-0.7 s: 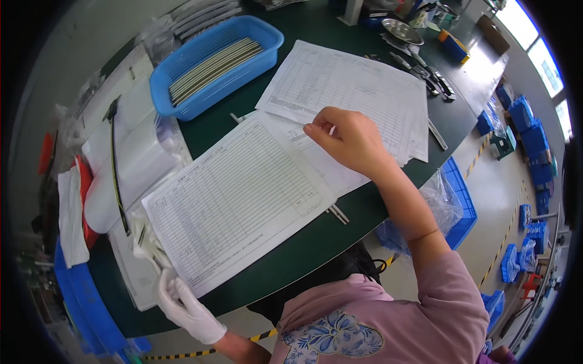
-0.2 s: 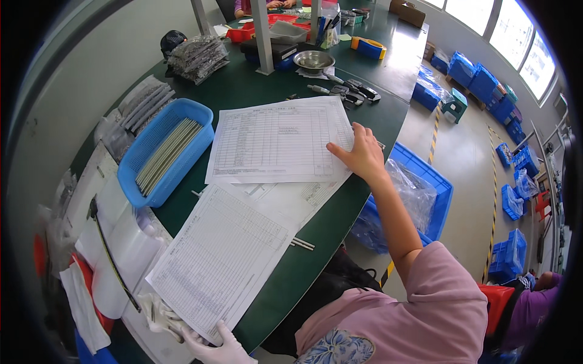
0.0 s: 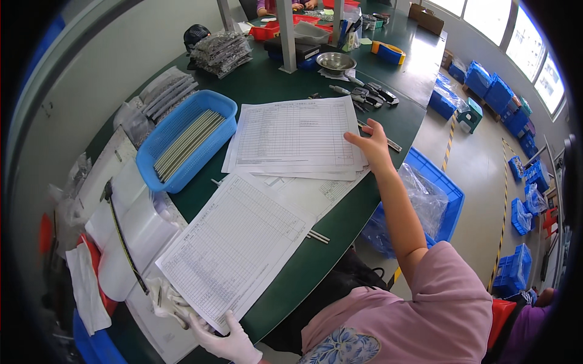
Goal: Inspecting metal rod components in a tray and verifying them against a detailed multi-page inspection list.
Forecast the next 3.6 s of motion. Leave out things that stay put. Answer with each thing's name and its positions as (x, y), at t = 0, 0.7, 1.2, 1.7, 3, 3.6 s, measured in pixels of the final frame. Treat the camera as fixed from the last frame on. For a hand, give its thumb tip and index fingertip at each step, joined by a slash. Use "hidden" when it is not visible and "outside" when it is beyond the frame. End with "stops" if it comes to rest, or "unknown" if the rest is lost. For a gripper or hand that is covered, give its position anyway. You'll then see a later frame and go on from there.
stack of printed inspection forms: (296, 138) (294, 143) (302, 140) (297, 147) (296, 144) (325, 79)
left hand: (223, 317)/(189, 316) (218, 329)/(183, 318) (230, 333)/(201, 313) (228, 330)/(208, 312) (210, 316)/(202, 307) (223, 323)/(215, 301)
right hand: (345, 135)/(366, 121) (322, 128)/(341, 110) (342, 124)/(349, 109) (274, 105)/(276, 98) (286, 123)/(285, 99) (316, 35)/(305, 25)

